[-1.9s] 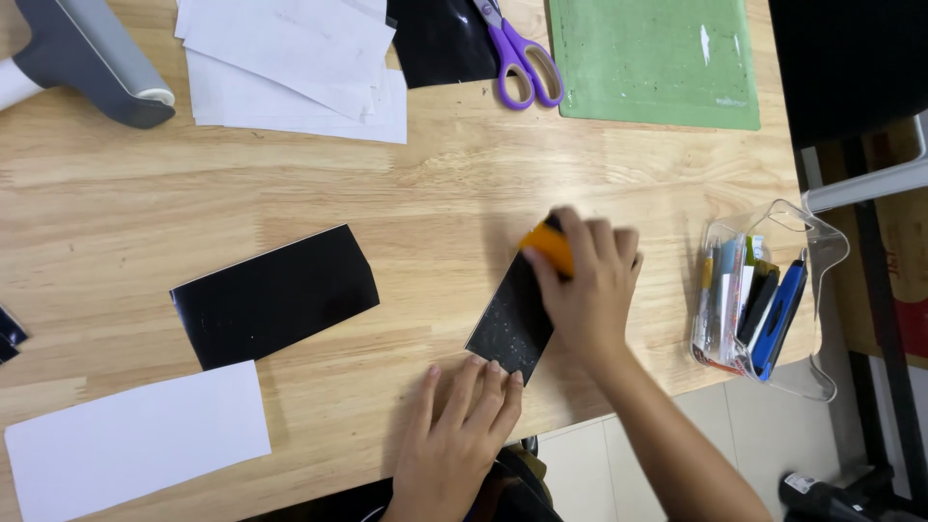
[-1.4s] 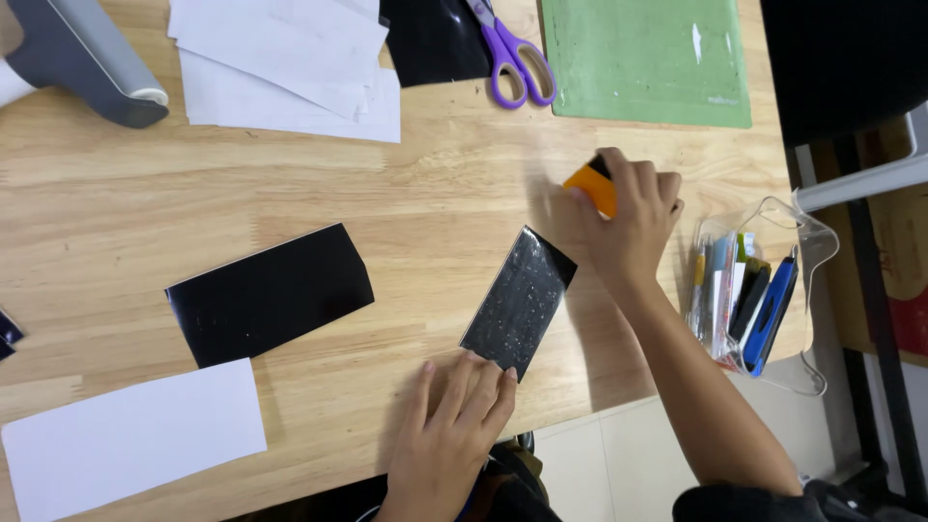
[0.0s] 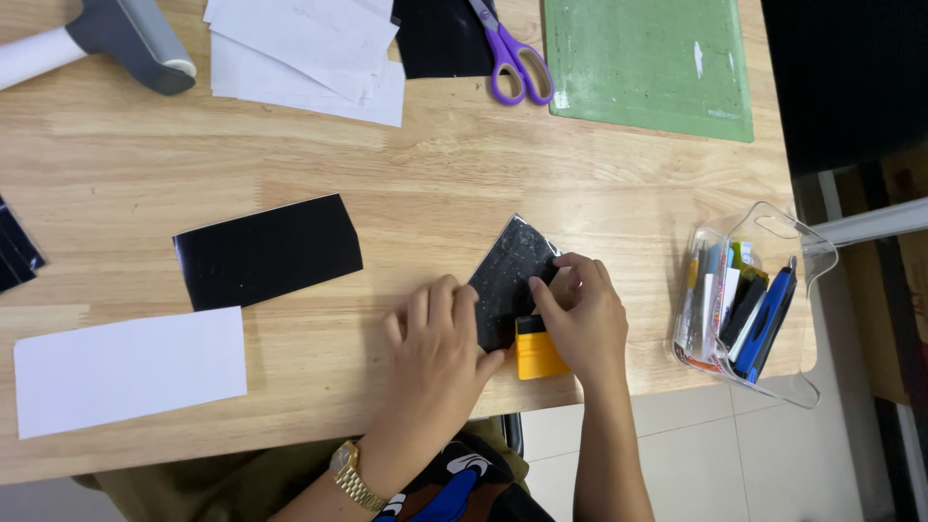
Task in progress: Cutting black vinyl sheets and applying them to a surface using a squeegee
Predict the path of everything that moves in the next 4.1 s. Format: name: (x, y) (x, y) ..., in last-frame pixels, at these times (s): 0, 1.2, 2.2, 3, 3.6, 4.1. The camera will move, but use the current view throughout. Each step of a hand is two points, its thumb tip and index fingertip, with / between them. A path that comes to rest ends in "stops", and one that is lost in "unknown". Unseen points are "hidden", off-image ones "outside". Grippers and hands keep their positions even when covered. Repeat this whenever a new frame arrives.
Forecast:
orange squeegee with black felt edge: (541, 348) (599, 368) (565, 435) (559, 476) (560, 486) (550, 481)
speckled black vinyl sheet with white backing: (508, 283) (519, 295) (508, 359) (471, 404) (455, 407) (454, 399)
glossy white backing paper: (130, 371) (341, 287) (542, 215) stops
left hand: (500, 354)/(470, 299) (286, 305)/(320, 279) (410, 375)/(401, 376) (354, 385)/(346, 394) (335, 382)/(316, 383) (338, 380)/(320, 380)
right hand: (536, 283)/(552, 269) (550, 285)/(547, 271) (574, 355)/(562, 355) (539, 423)/(543, 425) (530, 430)/(536, 431) (525, 408)/(535, 425)

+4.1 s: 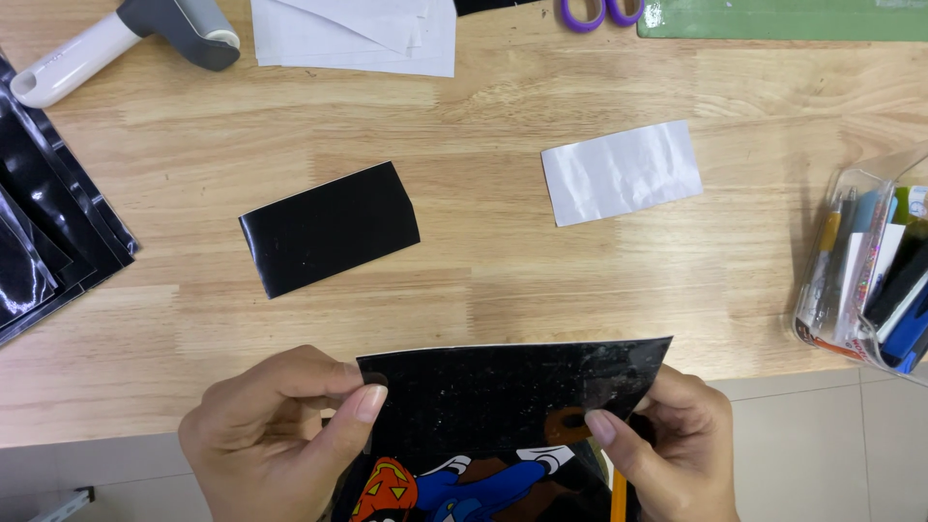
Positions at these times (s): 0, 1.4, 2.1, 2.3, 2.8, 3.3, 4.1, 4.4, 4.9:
orange squeegee with black felt edge: (619, 496) (604, 346) (690, 257) (568, 319) (700, 249) (581, 319) (615, 263) (705, 282) (701, 302)
speckled black vinyl sheet with white backing: (508, 402) (588, 308) (585, 320) (594, 307) (584, 324) (589, 319) (577, 330) (588, 322) (567, 285)
left hand: (382, 382)/(363, 383) (535, 391)/(553, 368) (540, 378)/(551, 371) (542, 377)/(543, 380) (532, 382)/(547, 376) (536, 379)/(530, 387) (558, 419)/(533, 292) (554, 382)/(558, 384) (492, 355)/(533, 345)
right hand: (591, 410)/(602, 429) (582, 349)/(612, 301) (660, 259)/(709, 212) (553, 319)/(590, 262) (659, 252)/(721, 201) (569, 318)/(606, 272) (588, 269)/(618, 220) (669, 277)/(720, 237) (674, 298)/(728, 256)

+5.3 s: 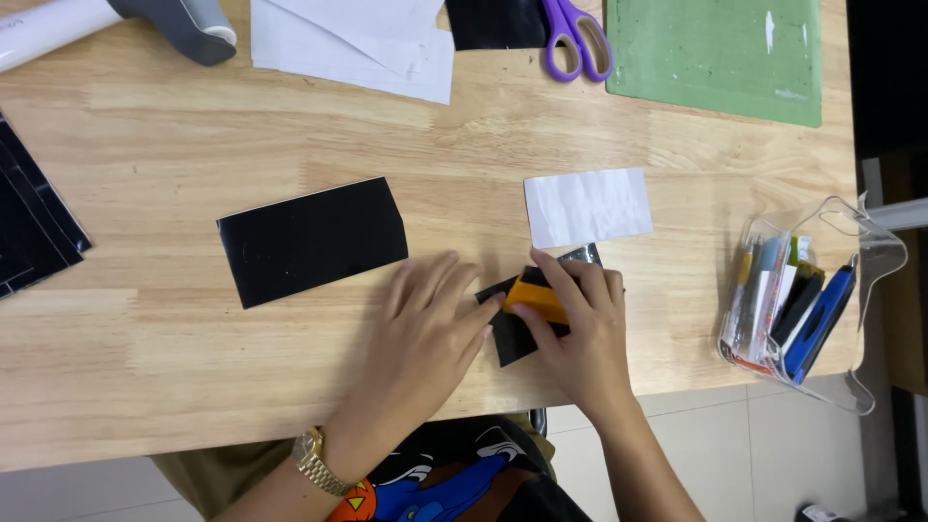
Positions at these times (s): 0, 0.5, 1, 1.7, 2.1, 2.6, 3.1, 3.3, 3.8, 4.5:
orange squeegee with black felt edge: (538, 296) (541, 290) (543, 289) (730, 289) (599, 289) (671, 256) (701, 243) (704, 253) (714, 283) (714, 283)
speckled black vinyl sheet with white backing: (536, 304) (539, 297) (541, 299) (549, 293) (541, 289) (549, 296) (553, 291) (559, 317) (562, 370) (482, 419)
left hand: (483, 327)/(497, 299) (507, 344)/(500, 297) (509, 351)/(500, 296) (506, 356)/(503, 296) (509, 352)/(502, 298) (508, 355)/(500, 302) (513, 360)/(510, 293) (518, 425)/(534, 338) (513, 434)/(483, 426) (516, 492)/(504, 468)
right hand: (520, 301)/(537, 253) (524, 300)/(532, 265) (529, 296)/(540, 276) (691, 283)/(750, 257) (573, 294)/(613, 256) (635, 257)/(687, 224) (668, 259)/(701, 222) (656, 282)/(672, 256) (557, 460)/(586, 424) (497, 487)/(503, 445)

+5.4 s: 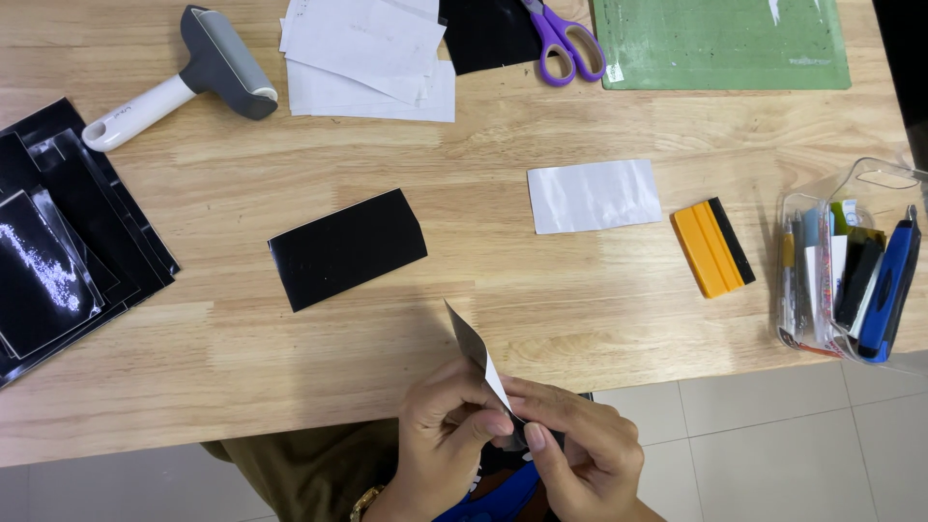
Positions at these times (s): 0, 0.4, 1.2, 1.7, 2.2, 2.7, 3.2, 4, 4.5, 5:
speckled black vinyl sheet with white backing: (489, 374) (516, 383) (518, 403) (513, 405) (500, 373) (502, 369) (541, 379) (508, 413) (492, 455) (468, 392)
left hand: (508, 414)/(506, 421) (531, 417)/(520, 427) (543, 454)/(498, 476) (481, 447)/(489, 454) (394, 382)/(401, 406) (432, 368)/(394, 329) (532, 474)/(513, 452) (562, 488)/(550, 447) (572, 462)/(545, 443) (563, 486)/(561, 455)
right hand: (530, 420)/(509, 403) (539, 417)/(531, 404) (557, 443)/(555, 439) (552, 401)/(543, 361) (581, 365)/(585, 368) (563, 386)/(582, 383) (592, 427)/(572, 430) (553, 459)/(551, 451) (572, 434)/(550, 458) (578, 445)/(560, 462)

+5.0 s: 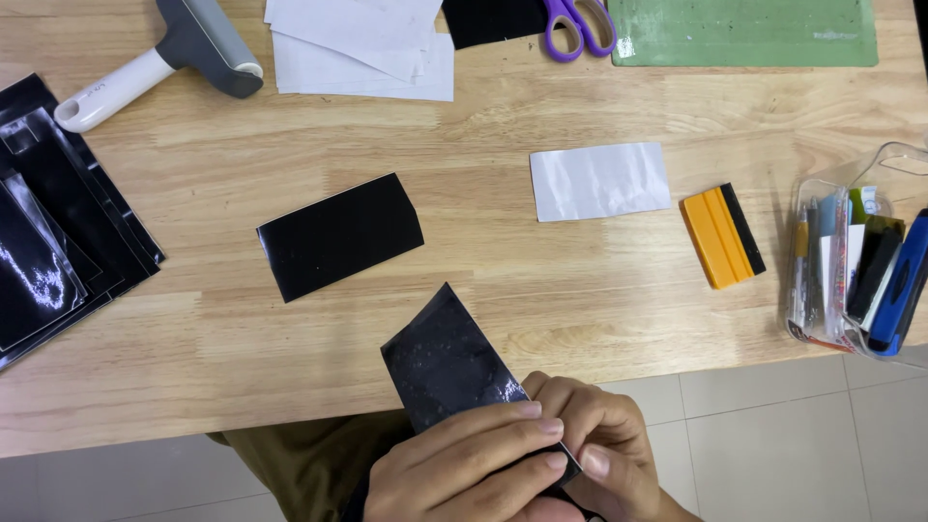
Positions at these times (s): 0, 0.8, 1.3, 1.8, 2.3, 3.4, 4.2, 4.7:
speckled black vinyl sheet with white backing: (471, 391) (493, 370) (493, 376) (494, 381) (494, 388) (492, 386) (541, 367) (509, 373)
left hand: (572, 496)/(570, 463) (501, 464)/(508, 471) (502, 466)/(510, 481) (511, 460)/(509, 475) (512, 459)/(507, 473) (509, 450)/(515, 474) (519, 431)/(508, 423) (460, 404)/(470, 421)
right hand: (587, 449)/(567, 465) (531, 477)/(506, 467) (528, 475)/(508, 474) (527, 475)/(506, 472) (522, 476)/(505, 474) (523, 467)/(506, 466) (516, 442)/(505, 439) (556, 418)/(552, 431)

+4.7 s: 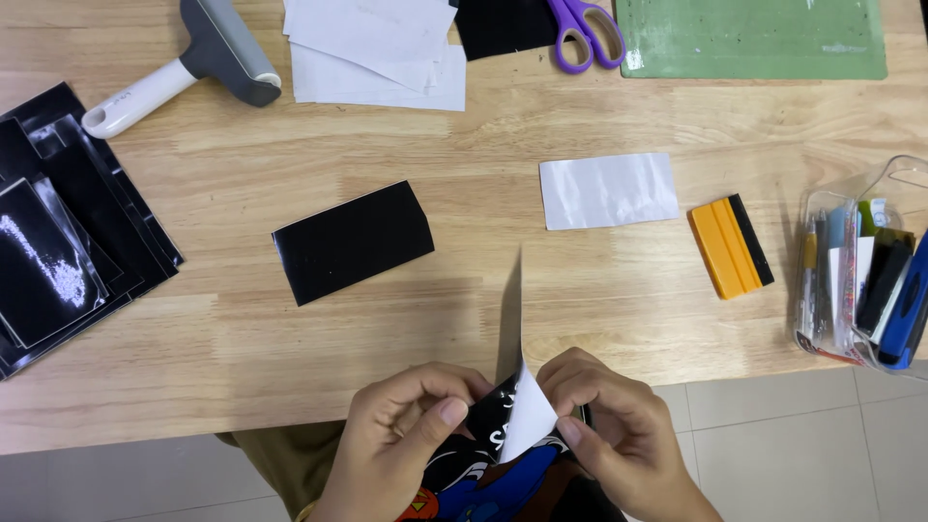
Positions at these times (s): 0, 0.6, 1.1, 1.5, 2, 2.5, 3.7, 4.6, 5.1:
speckled black vinyl sheet with white backing: (513, 370) (513, 378) (514, 375) (518, 379) (514, 379) (513, 379) (455, 384) (473, 392) (479, 388)
left hand: (464, 400)/(474, 416) (463, 398)/(471, 415) (462, 397)/(475, 410) (469, 398)/(476, 416) (471, 403)/(476, 423) (471, 402)/(480, 417) (497, 424)/(491, 404) (494, 432)/(515, 441) (478, 430)/(505, 432)
right hand: (559, 414)/(554, 427) (562, 409)/(555, 423) (565, 413)/(560, 426) (573, 417)/(562, 430) (573, 416)/(565, 429) (571, 412)/(562, 422) (550, 432)/(537, 408) (571, 407)/(569, 408) (569, 408)/(565, 405)

